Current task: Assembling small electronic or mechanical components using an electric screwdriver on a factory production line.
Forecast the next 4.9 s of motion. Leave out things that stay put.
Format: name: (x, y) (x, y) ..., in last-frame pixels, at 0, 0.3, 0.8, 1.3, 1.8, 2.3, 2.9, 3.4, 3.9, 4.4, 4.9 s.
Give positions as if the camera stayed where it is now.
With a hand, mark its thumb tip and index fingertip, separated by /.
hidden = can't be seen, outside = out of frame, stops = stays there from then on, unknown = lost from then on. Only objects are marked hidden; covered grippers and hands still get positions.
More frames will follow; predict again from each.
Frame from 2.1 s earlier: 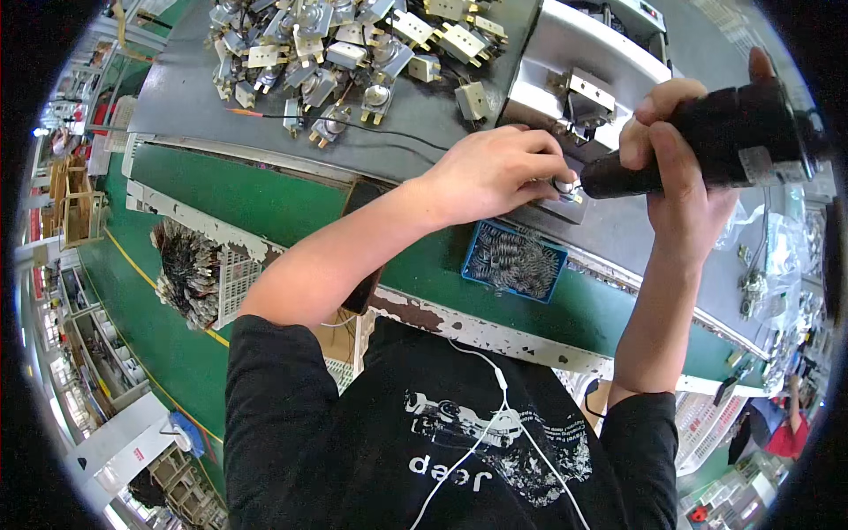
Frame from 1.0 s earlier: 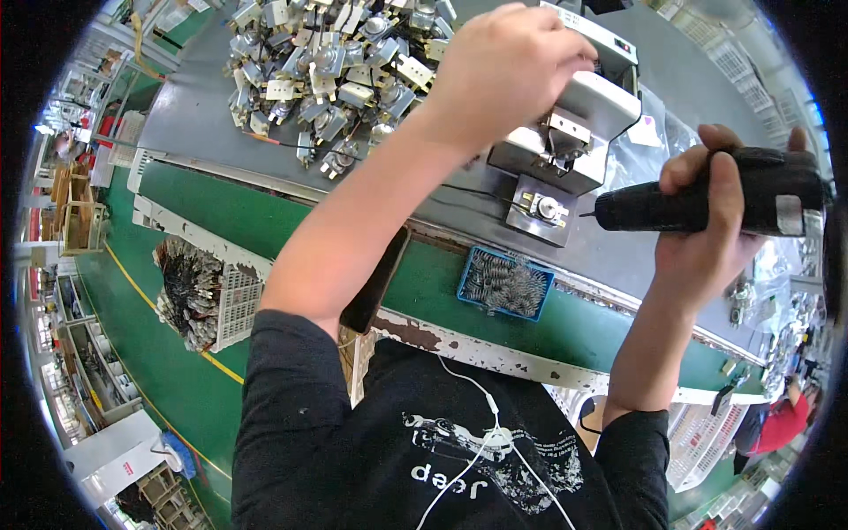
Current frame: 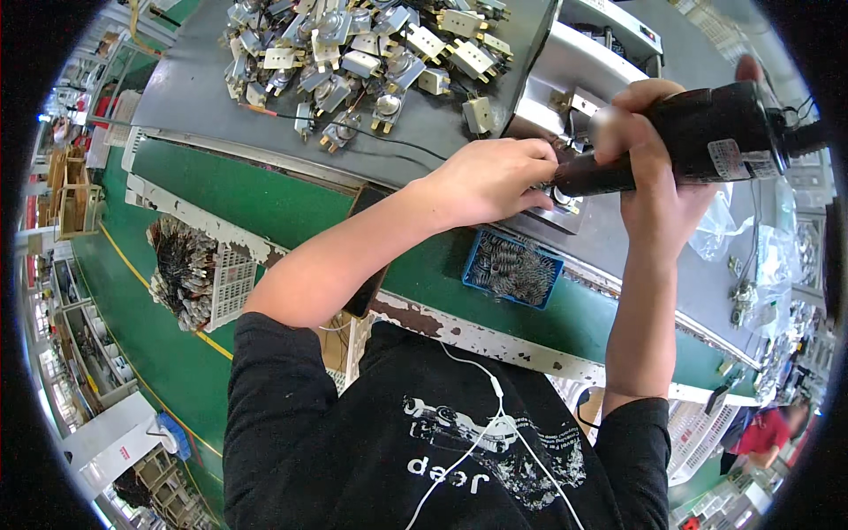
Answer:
black electric screwdriver: (682, 143) (682, 149) (680, 149) (680, 138) (672, 129) (717, 130) (715, 115) stops
left hand: (547, 204)/(543, 180) (546, 205)/(545, 180) (546, 205)/(543, 180) (547, 206)/(546, 179) (547, 205)/(546, 179) (527, 186)/(550, 156) (509, 202)/(531, 173) (515, 205)/(529, 177) (510, 211)/(532, 182) (520, 212)/(535, 184) (521, 213)/(538, 186)
right hand: (625, 113)/(676, 69) (626, 132)/(630, 115) (626, 136)/(627, 117) (623, 100)/(718, 73) (596, 109)/(701, 54) unknown

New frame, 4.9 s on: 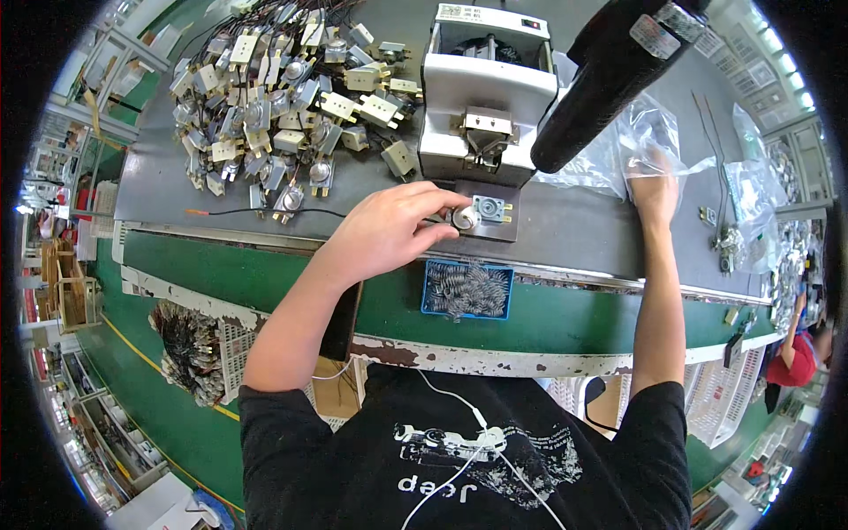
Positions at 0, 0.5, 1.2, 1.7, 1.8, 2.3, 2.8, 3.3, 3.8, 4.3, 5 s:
black electric screwdriver: (612, 79) (612, 79) (612, 79) (614, 80) (628, 88) (599, 99) (595, 135) (589, 130) (594, 142) (589, 144) (578, 146)
metal thermostat with round cap and wire: (481, 211) (478, 210) (472, 211) (490, 205) (493, 206) stops
left hand: (453, 237)/(464, 207) (449, 229)/(462, 199) (447, 234)/(458, 202) (476, 214)/(485, 187) (479, 215)/(489, 189) (480, 220)/(485, 198) (481, 221)/(483, 198) (482, 221)/(474, 205) stops
right hand: (634, 156)/(648, 148) (525, 223)/(519, 203) (501, 209)/(494, 193) (566, 74)/(604, 18) (587, 81)/(614, 8) (771, 135)/outside (533, 102)/(626, 25) (522, 105)/(595, 40) (529, 122)/(615, 43) (539, 134)/(629, 34) (530, 137)/(552, 65)

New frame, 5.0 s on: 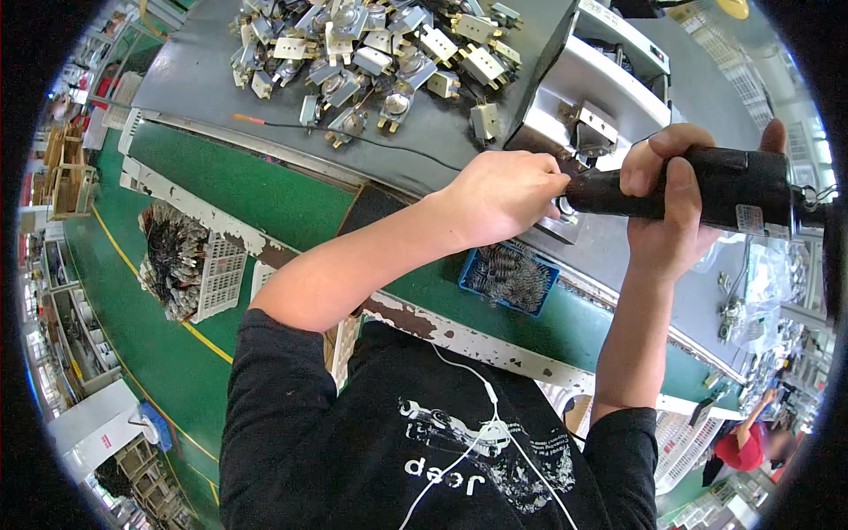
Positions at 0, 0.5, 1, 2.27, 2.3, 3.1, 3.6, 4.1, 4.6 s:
black electric screwdriver: (689, 189) (689, 199) (690, 201) (674, 139) (672, 138) (731, 172) (711, 138) (712, 130) (691, 81)
right hand: (672, 167)/(705, 115) (696, 177)/(701, 137) (696, 183)/(719, 142) (626, 117)/(693, 65) (622, 117)/(695, 63) (768, 137)/(751, 98) (709, 90)/(783, 90) (694, 72)/(750, 86) (670, 59)/outside

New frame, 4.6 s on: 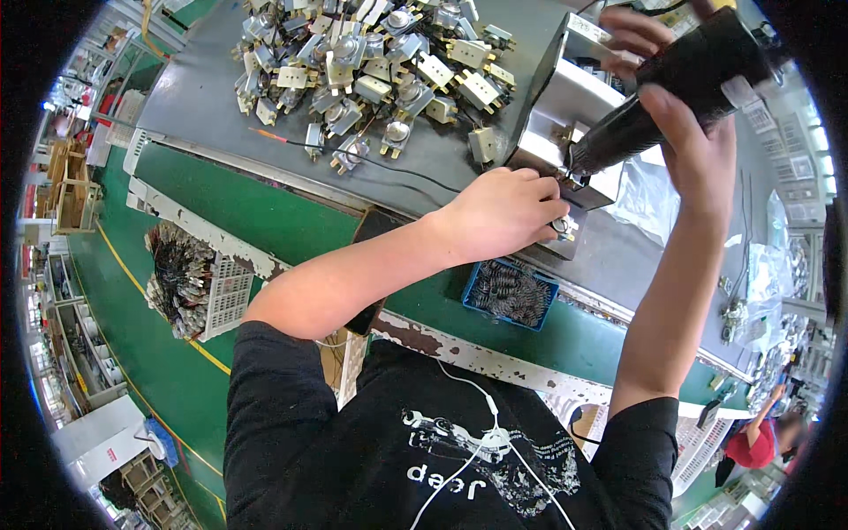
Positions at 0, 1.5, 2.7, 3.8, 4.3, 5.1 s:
black electric screwdriver: (676, 93) (697, 210) (694, 204) (678, 187) (691, 202) (730, 195)
metal thermostat with round cap and wire: (564, 227) (561, 225) (561, 225) (561, 225) (475, 173) hidden
left hand: (546, 233)/(558, 213) (546, 236)/(559, 212) (547, 232)/(559, 212) (545, 235)/(561, 215) (426, 202)/(435, 181) (336, 124)/(338, 92)
right hand: (650, 80)/outside (685, 166)/(760, 138) (662, 164)/(748, 139) (645, 159)/(726, 111) (702, 155)/(710, 133) (720, 172)/(759, 158)

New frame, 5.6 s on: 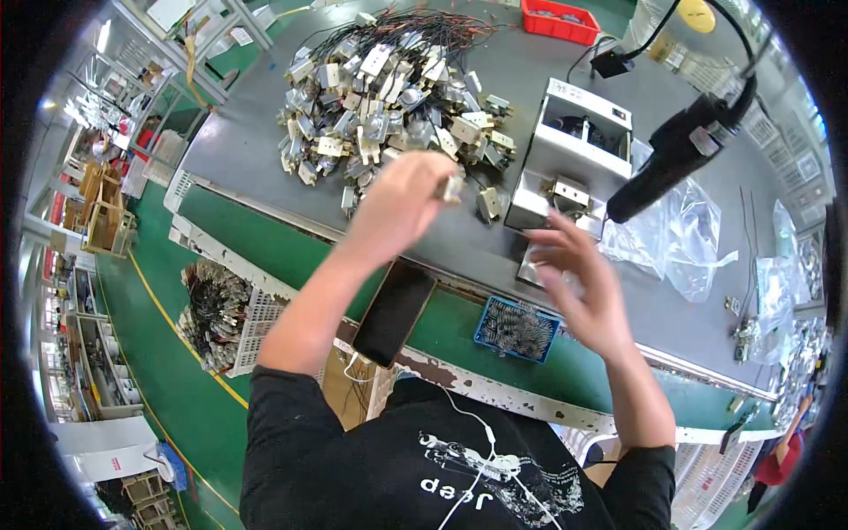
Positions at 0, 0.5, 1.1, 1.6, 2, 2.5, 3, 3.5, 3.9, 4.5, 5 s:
black electric screwdriver: (673, 156) (673, 156) (673, 156) (673, 156) (673, 156) (675, 173) (674, 228) (656, 229) (653, 229) (645, 206) (635, 214)
metal thermostat with round cap and wire: (450, 188) (500, 237) (666, 321) (552, 264) stops
left hand: (439, 194)/(452, 170) (441, 169)/(440, 146) (526, 278)/(545, 269) (505, 254)/(500, 244) (510, 262)/(509, 248) (540, 275)/(553, 263) (546, 278)/(551, 263) stops
right hand: (554, 272)/(561, 213) (507, 232)/(500, 211) (672, 343)/(675, 305) (560, 279)/(561, 256) (563, 280)/(561, 256) (672, 159)/(689, 128) (774, 252)/(715, 148) (634, 203)/(652, 177) (624, 205)/(702, 158) (613, 186)/(658, 155) (599, 237)/(602, 200)

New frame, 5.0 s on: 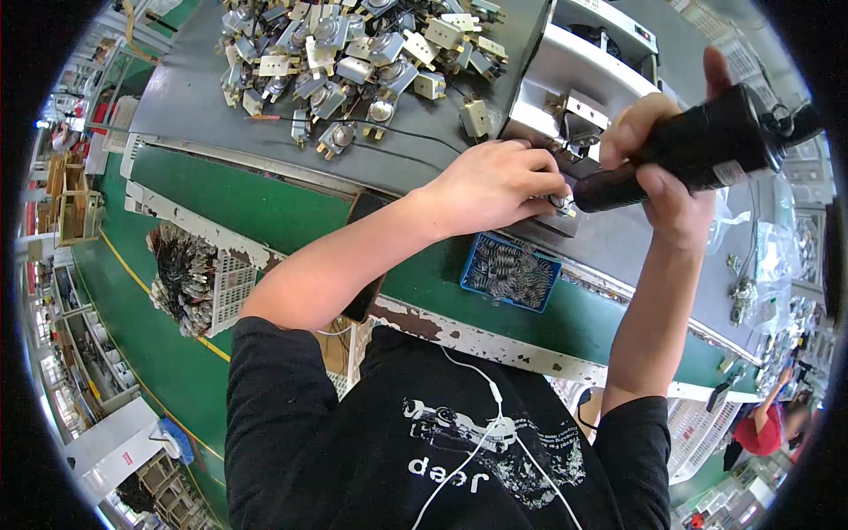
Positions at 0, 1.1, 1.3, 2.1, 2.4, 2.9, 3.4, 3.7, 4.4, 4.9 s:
black electric screwdriver: (682, 152) (733, 222) (736, 214) (676, 145) (662, 128) (666, 132) (724, 161) (728, 133) stops
left hand: (546, 213)/(557, 196) (568, 186)/(563, 174) (604, 70)/(598, 54) (544, 212)/(535, 181) (542, 208)/(538, 182) (542, 210)/(539, 181) (542, 193)/(555, 166) (511, 210)/(529, 181) (507, 214)/(522, 184) (509, 217)/(530, 185)
right hand: (634, 174)/(640, 125) (774, 217)/(752, 138) (762, 198)/(808, 150) (632, 111)/(700, 64) (601, 136)/(644, 55) (588, 137)/(598, 112) unknown

